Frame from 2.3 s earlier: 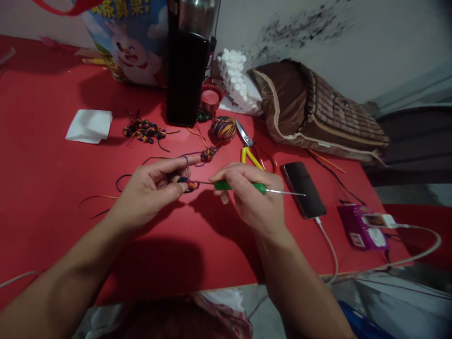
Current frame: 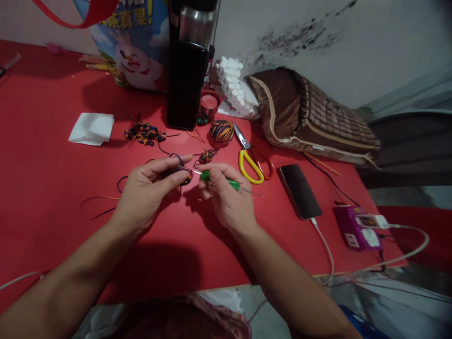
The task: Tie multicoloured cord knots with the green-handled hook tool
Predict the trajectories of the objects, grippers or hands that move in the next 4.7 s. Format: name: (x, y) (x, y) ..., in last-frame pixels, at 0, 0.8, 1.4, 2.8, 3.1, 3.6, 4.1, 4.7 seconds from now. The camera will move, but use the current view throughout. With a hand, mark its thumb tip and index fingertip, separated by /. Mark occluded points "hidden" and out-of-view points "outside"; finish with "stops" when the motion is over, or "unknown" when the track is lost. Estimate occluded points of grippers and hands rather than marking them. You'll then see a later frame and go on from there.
green-handled hook tool: (220, 181) (221, 183) (218, 188) (231, 186) (221, 185) (220, 186) (239, 184) (239, 184)
multicoloured knotted cord piece: (184, 178) (191, 183) (190, 184) (184, 187) (191, 180) (194, 185) (195, 198) (192, 193)
left hand: (194, 170)/(190, 157) (199, 177)/(191, 152) (200, 178)/(192, 154) (194, 183)/(193, 156) (197, 177)/(190, 150) (200, 180)/(194, 156) (201, 200)/(207, 175) (197, 194)/(205, 168)
right hand: (210, 167)/(200, 168) (215, 168)/(200, 170) (208, 181)/(198, 172) (219, 180)/(210, 179) (208, 175)/(201, 170) (206, 177)/(201, 171) (243, 154)/(214, 184) (235, 158)/(214, 182)

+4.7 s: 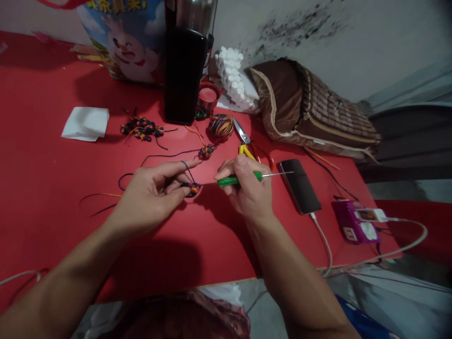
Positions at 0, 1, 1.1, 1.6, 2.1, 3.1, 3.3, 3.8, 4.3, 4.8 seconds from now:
green-handled hook tool: (239, 179) (222, 198) (216, 204) (210, 212) (238, 186) (216, 175) (218, 174) (223, 180) (223, 188) (226, 186)
multicoloured knotted cord piece: (191, 189) (187, 184) (186, 185) (182, 174) (185, 187) (188, 174) (189, 173) (194, 180) (196, 181) (184, 178)
left hand: (196, 191)/(204, 163) (198, 181)/(195, 159) (199, 183)/(197, 162) (182, 170)/(191, 149) (187, 184)/(211, 170) (195, 174)/(189, 150) (194, 171)/(190, 152) (197, 175)/(191, 147) (205, 176)/(193, 148) (191, 174)/(184, 145)
right hand: (235, 153)/(214, 178) (193, 196)/(186, 186) (184, 203)/(181, 188) (181, 202)/(186, 189) (218, 164)/(210, 183) (223, 147)/(199, 162) (224, 149)/(200, 164) (219, 163)/(200, 170) (213, 181)/(198, 170) (217, 177)/(201, 169)

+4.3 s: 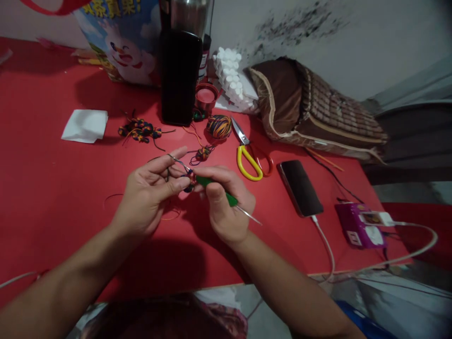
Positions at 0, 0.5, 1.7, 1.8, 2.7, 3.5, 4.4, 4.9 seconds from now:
green-handled hook tool: (216, 190) (219, 188) (214, 185) (221, 180) (235, 189) (238, 186) (227, 203) (198, 216)
multicoloured knotted cord piece: (190, 183) (179, 179) (187, 184) (193, 181) (188, 209) (187, 201) (184, 189) (182, 182)
left hand: (199, 178)/(188, 149) (185, 175)/(179, 146) (192, 181)/(185, 143) (196, 183)/(188, 144) (195, 205)/(204, 170) (191, 203)/(201, 166) (193, 188)/(187, 156) (188, 183)/(186, 153)
right hand: (205, 183)/(191, 172) (210, 179)/(195, 171) (214, 167)/(197, 172) (217, 162)/(197, 168) (241, 160)/(216, 193) (233, 162)/(212, 187) (206, 188)/(189, 199) (166, 210)/(172, 193)

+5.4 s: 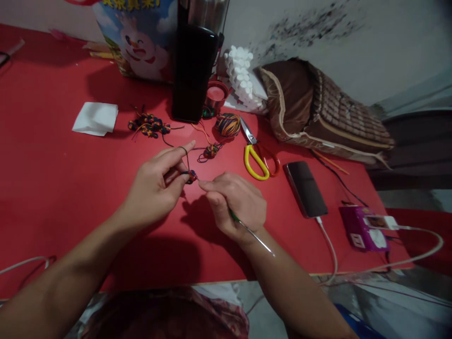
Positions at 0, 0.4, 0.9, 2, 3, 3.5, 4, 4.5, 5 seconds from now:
green-handled hook tool: (225, 206) (243, 185) (236, 185) (219, 173) (212, 182) (229, 185) (236, 189) (235, 183) (227, 175)
multicoloured knotted cord piece: (189, 177) (191, 187) (200, 187) (195, 175) (195, 173) (183, 171) (180, 177) (184, 179) (199, 175)
left hand: (188, 174)/(199, 142) (197, 185)/(215, 154) (208, 183)/(209, 145) (201, 171)/(196, 140) (199, 168)/(190, 141) (194, 171)/(190, 138) (190, 176)/(194, 144) (195, 175)/(195, 141) (204, 173)/(195, 140)
right hand: (204, 195)/(197, 190) (236, 160)/(214, 181) (245, 155)/(214, 178) (221, 153)/(203, 160) (203, 174)/(197, 161) (215, 175)/(204, 168) (220, 178)/(210, 175) (229, 167)/(216, 171) (223, 158)/(210, 160)

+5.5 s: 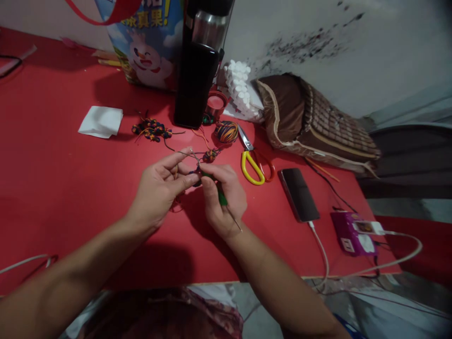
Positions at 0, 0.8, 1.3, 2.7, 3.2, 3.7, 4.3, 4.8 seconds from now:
green-handled hook tool: (215, 188) (225, 180) (233, 182) (236, 189) (224, 194) (212, 208) (232, 195) (233, 188)
multicoloured knotted cord piece: (197, 179) (198, 196) (196, 195) (191, 185) (191, 181) (192, 179) (188, 180) (194, 192)
left hand: (206, 178)/(196, 148) (204, 194)/(210, 164) (203, 198)/(215, 165) (195, 185)/(203, 158) (200, 179)/(194, 154) (197, 181)/(199, 158) (194, 179)/(206, 153) (202, 190)/(211, 163)
right hand: (205, 180)/(198, 169) (218, 158)/(209, 180) (225, 166)/(215, 185) (220, 172)/(209, 183) (210, 181)/(199, 185) (187, 199)/(184, 185) (216, 180)/(204, 185) (225, 168)/(210, 184)

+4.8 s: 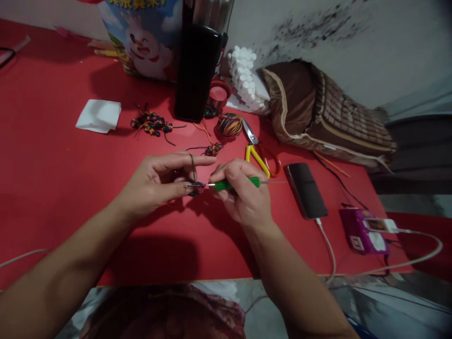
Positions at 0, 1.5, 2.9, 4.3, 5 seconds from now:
green-handled hook tool: (237, 184) (219, 188) (250, 191) (229, 177) (229, 176)
multicoloured knotted cord piece: (195, 188) (199, 175) (185, 192) (195, 177) (196, 174)
left hand: (203, 186)/(213, 158) (205, 170)/(195, 138) (195, 193)/(209, 159) (204, 177)/(202, 139) (202, 177)/(203, 142)
right hand: (227, 163)/(212, 180) (208, 178)/(200, 166) (236, 169)/(220, 182) (216, 166)/(205, 161) (219, 163)/(208, 161)

